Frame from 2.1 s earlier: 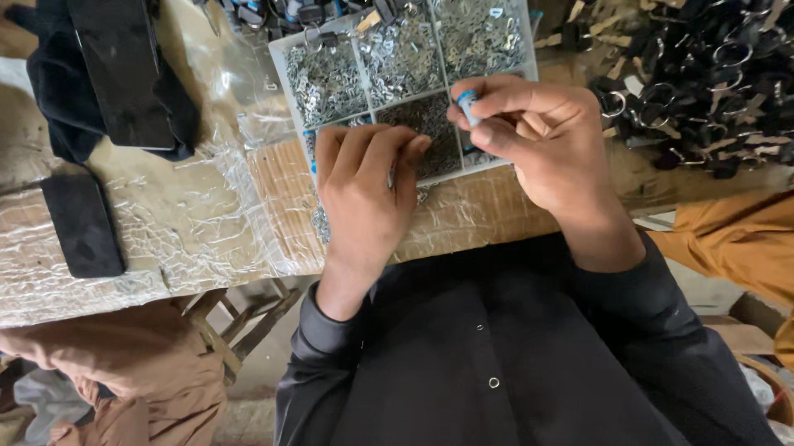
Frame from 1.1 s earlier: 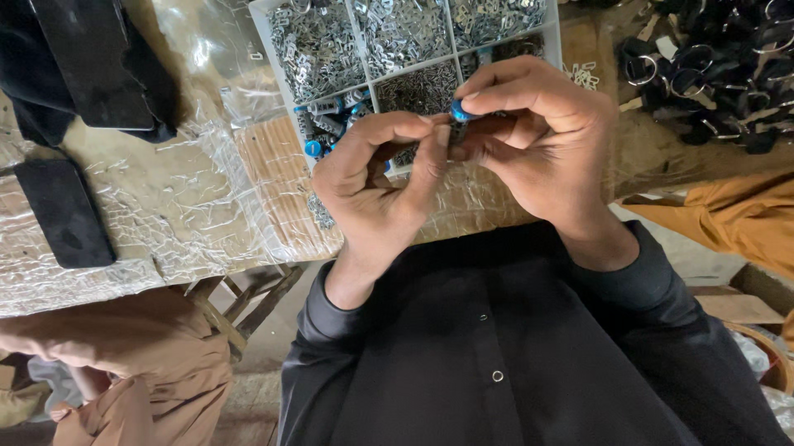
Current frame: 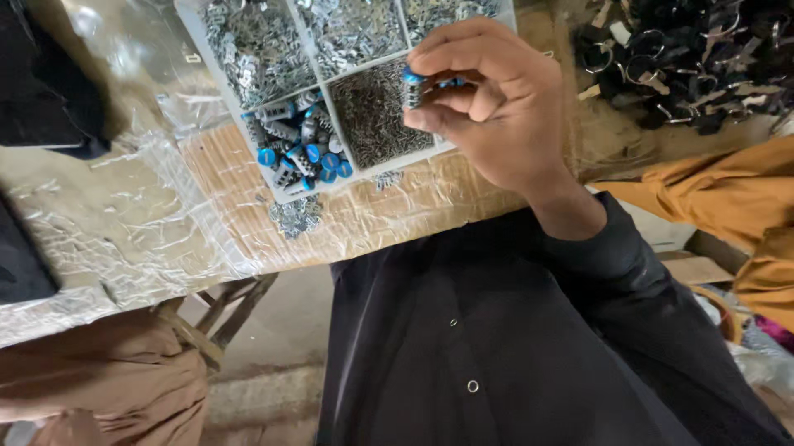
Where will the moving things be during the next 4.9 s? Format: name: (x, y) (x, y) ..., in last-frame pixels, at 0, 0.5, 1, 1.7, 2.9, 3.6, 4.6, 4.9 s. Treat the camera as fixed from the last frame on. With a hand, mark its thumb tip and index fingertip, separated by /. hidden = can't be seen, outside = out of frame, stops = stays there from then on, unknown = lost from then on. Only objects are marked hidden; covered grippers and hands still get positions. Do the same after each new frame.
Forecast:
small metal lock cylinder with blue cap: (413, 90) (411, 91) (416, 93) (416, 90) (416, 99) (418, 110) (419, 90) (420, 95)
left hand: (122, 314)/(97, 309) (103, 365)/(108, 347) (129, 373)/(165, 352) (144, 343)/(139, 331) (411, 115)/(387, 103) (396, 127)/(394, 117) (392, 110)/(381, 108) (396, 117)/(382, 111)
right hand: (412, 106)/(422, 70) (409, 107)/(418, 72) (412, 108)/(427, 78) (412, 110)/(427, 77) (417, 123)/(425, 84) (420, 123)/(430, 92) (419, 117)/(433, 73) (420, 115)/(431, 74)

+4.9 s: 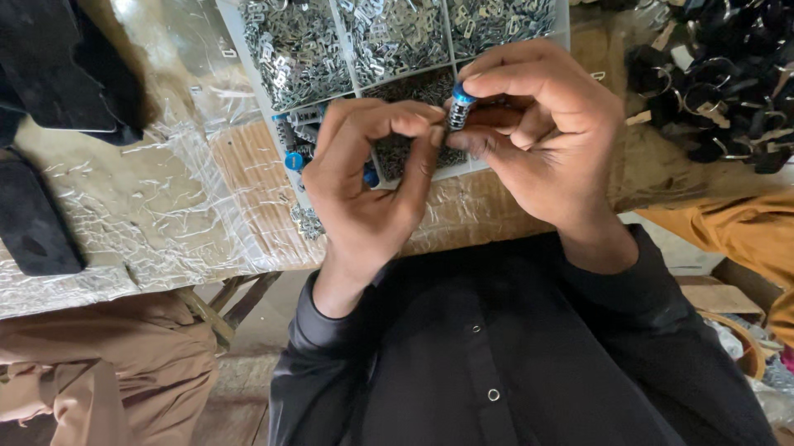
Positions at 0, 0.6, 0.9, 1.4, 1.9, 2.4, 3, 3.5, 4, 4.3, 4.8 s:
small metal lock cylinder with blue cap: (459, 108) (454, 115) (462, 101) (456, 110) (456, 112) (457, 127) (452, 128) (459, 103) (456, 126) (457, 111) (463, 115)
left hand: (431, 130)/(418, 124) (431, 130)/(425, 121) (439, 109)/(429, 100) (417, 105)/(413, 89) (428, 129)/(411, 109) (428, 133)/(421, 121) (434, 146)/(411, 135) (424, 122)/(414, 106) (431, 129)/(410, 128) (432, 110)/(418, 104) (432, 124)/(414, 119)
right hand: (456, 127)/(474, 88) (457, 130)/(466, 96) (453, 123)/(471, 77) (451, 124)/(468, 85) (451, 127)/(471, 89) (449, 138)/(478, 108) (448, 139)/(464, 117) (451, 127)/(475, 82) (442, 143)/(472, 112) (446, 133)/(470, 92) (453, 130)/(477, 94)

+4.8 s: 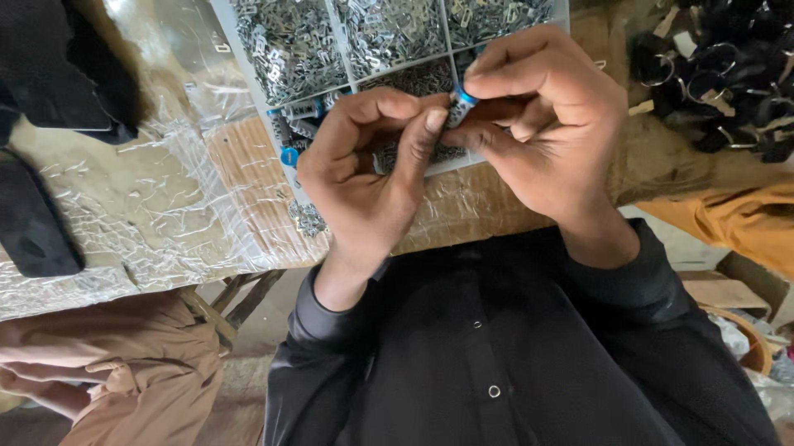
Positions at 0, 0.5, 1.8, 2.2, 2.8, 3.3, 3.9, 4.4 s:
small metal lock cylinder with blue cap: (460, 107) (458, 106) (446, 132) (457, 102) (455, 121) (458, 129) (458, 128) (457, 98)
left hand: (429, 116)/(410, 112) (424, 90)/(413, 84) (432, 140)/(413, 131) (421, 111)/(419, 98) (418, 129)/(399, 121) (425, 129)/(407, 128) (434, 137)/(412, 133) (422, 110)/(415, 93)
right hand: (450, 122)/(475, 85) (453, 117)/(471, 82) (442, 152)/(451, 121) (449, 123)/(467, 80) (445, 138)/(476, 107) (442, 135)/(477, 115) (439, 138)/(476, 115) (450, 109)/(471, 67)

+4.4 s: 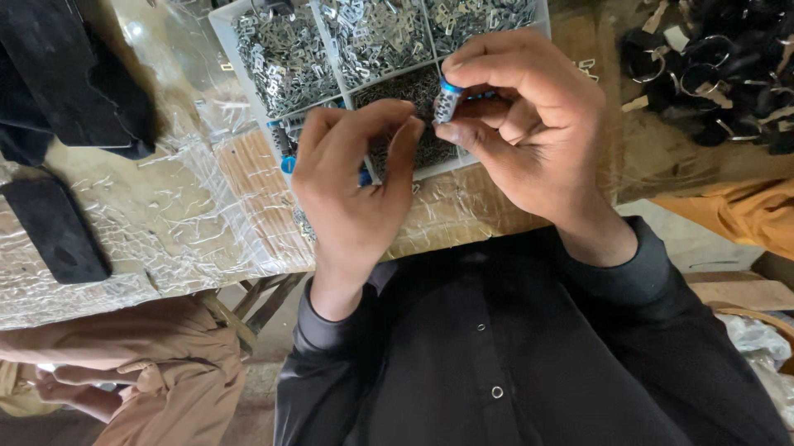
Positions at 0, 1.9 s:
small metal lock cylinder with blue cap: (447, 103) (567, 246)
left hand: (414, 116)/(405, 100) (484, 15)/(499, 4)
right hand: (441, 114)/(457, 72) (563, 263)/(584, 228)

